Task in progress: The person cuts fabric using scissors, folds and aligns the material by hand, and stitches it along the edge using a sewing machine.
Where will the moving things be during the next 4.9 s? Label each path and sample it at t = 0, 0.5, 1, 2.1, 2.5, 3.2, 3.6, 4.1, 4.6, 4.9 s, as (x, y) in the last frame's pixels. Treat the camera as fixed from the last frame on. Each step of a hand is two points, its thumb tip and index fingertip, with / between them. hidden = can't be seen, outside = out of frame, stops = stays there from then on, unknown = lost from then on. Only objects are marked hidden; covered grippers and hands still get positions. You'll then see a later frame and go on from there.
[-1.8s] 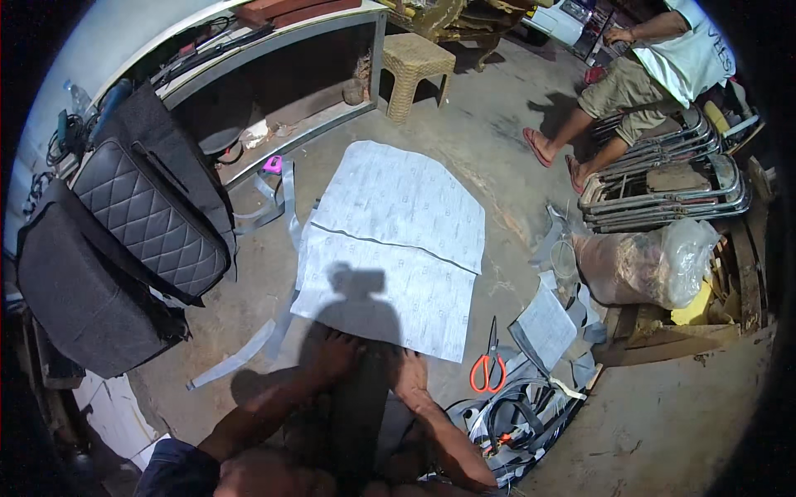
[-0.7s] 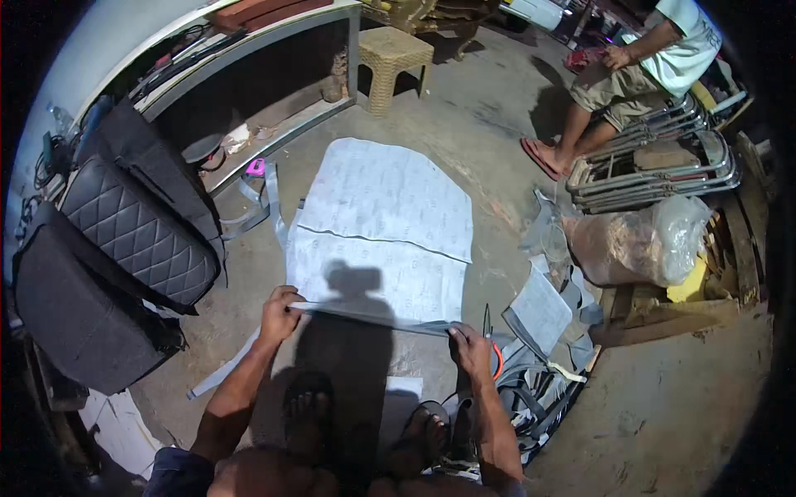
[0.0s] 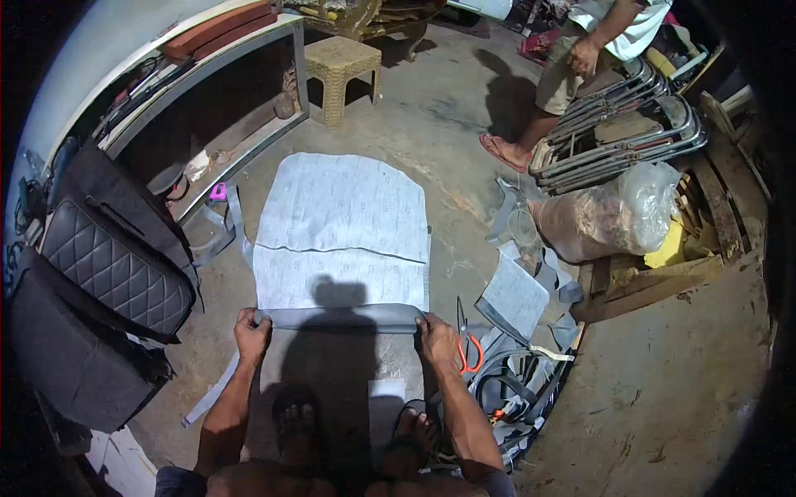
gray vinyl fabric panel: (343, 248) (341, 249) (344, 247) (353, 245) (339, 245) (337, 247) (346, 249) (349, 247) (351, 238) (374, 206)
left hand: (266, 317)/(262, 320) (270, 316)/(263, 313) (274, 309)/(267, 311) (277, 308)/(273, 299) (291, 327)/(291, 315) (286, 345)/(283, 324) (267, 338)/(275, 319) (269, 331)/(273, 317) (273, 284)/(284, 271) (269, 205)/(276, 195)
right hand: (419, 319)/(428, 322) (423, 319)/(430, 320) (425, 323)/(434, 324) (437, 321)/(446, 320) (430, 329)/(427, 317) (420, 351)/(421, 327) (408, 349)/(414, 327) (401, 347)/(407, 327) (412, 326)/(411, 317) (474, 275)/(471, 267)

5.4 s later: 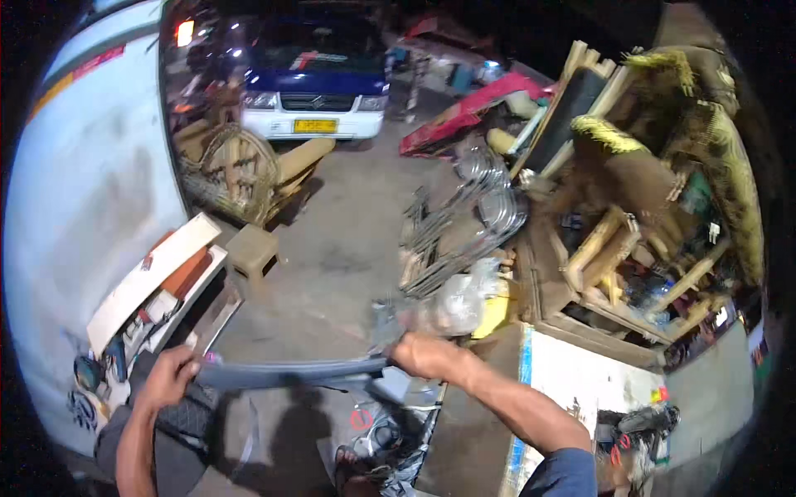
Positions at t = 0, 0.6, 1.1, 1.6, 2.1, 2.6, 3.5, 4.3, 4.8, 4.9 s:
gray vinyl fabric panel: (292, 373) outside (525, 459) (533, 400) (534, 459) (541, 454) (528, 451) (547, 473) (555, 481) (555, 481)
left hand: (198, 366)/(201, 362) (215, 470)/(216, 459) (430, 336)/(440, 322) outside outside (589, 459)/(585, 457) (577, 420)/(579, 402) (586, 444)/(590, 425) (593, 452)/(597, 433) (594, 451)/(597, 432)
right hand: (402, 361)/(401, 358) outside (590, 442)/(585, 431) (588, 400)/(588, 391) (588, 408)/(584, 402) (587, 416)/(583, 405) (601, 467)/(612, 453) outside outside outside

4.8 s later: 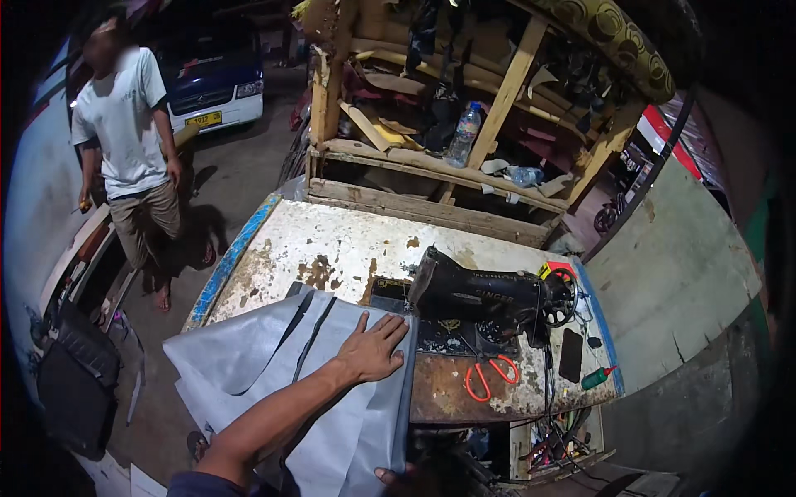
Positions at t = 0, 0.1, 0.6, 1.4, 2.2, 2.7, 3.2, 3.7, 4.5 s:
gray vinyl fabric panel: (298, 379) (299, 379) (303, 360) (307, 360) (302, 361) (304, 359) (302, 354) (305, 353) (301, 360)
right hand: (383, 451)/(387, 441) (385, 457)/(388, 448) (412, 315)/(420, 313) (411, 356)/(416, 354) (414, 381)/(416, 378) (416, 321)/(424, 319) (415, 335)/(412, 332) (414, 339)/(411, 334) (412, 324)/(418, 315)

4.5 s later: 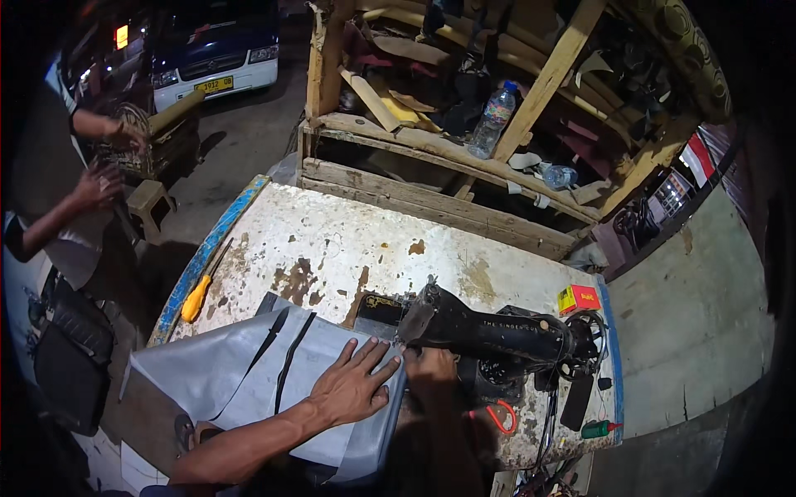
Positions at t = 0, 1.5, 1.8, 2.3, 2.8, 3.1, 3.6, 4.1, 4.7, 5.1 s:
right hand: (406, 348)/(414, 337) (433, 274)/(416, 274) (426, 325)/(424, 329) (597, 285)/(603, 289) (434, 292)/(419, 289) (431, 289)/(415, 282) (423, 327)/(420, 326) (593, 309)/(593, 321) (529, 372)/(521, 373) (435, 298)/(432, 292)

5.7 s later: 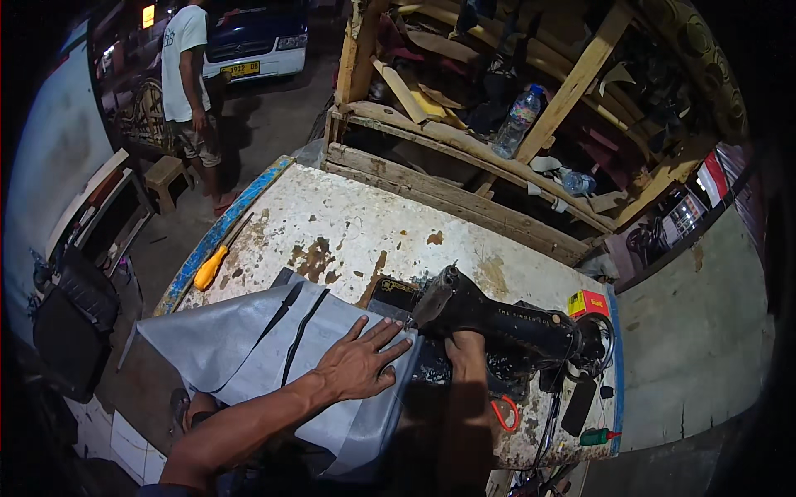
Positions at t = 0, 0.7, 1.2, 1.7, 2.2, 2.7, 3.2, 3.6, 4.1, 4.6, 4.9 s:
left hand: (389, 371)/(406, 340) (391, 359)/(412, 331) (393, 374)/(412, 343) (378, 415)/(397, 381) (377, 412)/(395, 379) (374, 417)/(396, 393) (378, 438)/(396, 396) (382, 440)/(398, 399) (383, 434)/(397, 395) (385, 415)/(402, 376) (386, 405)/(405, 368)
right hand: (449, 296)/(448, 287) (456, 297)/(455, 287) (392, 446)/(398, 445) (355, 457)/(375, 457) (352, 467)/(360, 474) (344, 468)/(348, 473) (420, 399)/(427, 393) (422, 307)/(424, 288) (421, 310)/(424, 293) (423, 304)/(427, 287) (424, 298)/(429, 286)

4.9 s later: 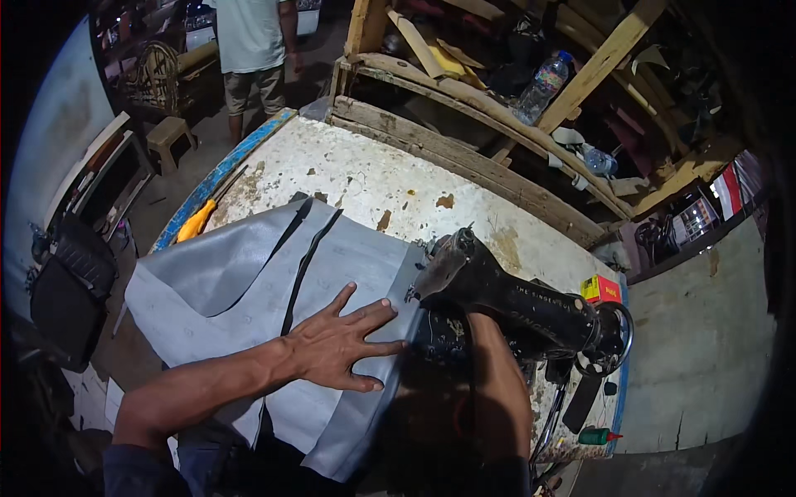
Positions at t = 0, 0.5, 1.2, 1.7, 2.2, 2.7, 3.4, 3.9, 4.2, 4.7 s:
gray vinyl fabric panel: (284, 323) (290, 312) (285, 305) (282, 310) (281, 307) (291, 309) (296, 302) (305, 278) (314, 262) (329, 240)
left hand: (382, 386)/(406, 344) (386, 366)/(412, 327) (384, 348)/(410, 309) (374, 371)/(399, 337) (371, 374)/(395, 338) (357, 423)/(378, 376) (358, 429)/(383, 378) (366, 400)/(392, 352) (370, 385)/(398, 339) (382, 357)/(406, 313)
right hand: (433, 268)/(439, 255) (442, 248)/(448, 245) (435, 319)/(436, 303) (363, 457)/(346, 424) (358, 441)/(350, 430) (374, 428)/(379, 416) (423, 257)/(429, 243) (434, 251)/(444, 250) (434, 225)/(450, 235) (436, 209)/(452, 217)

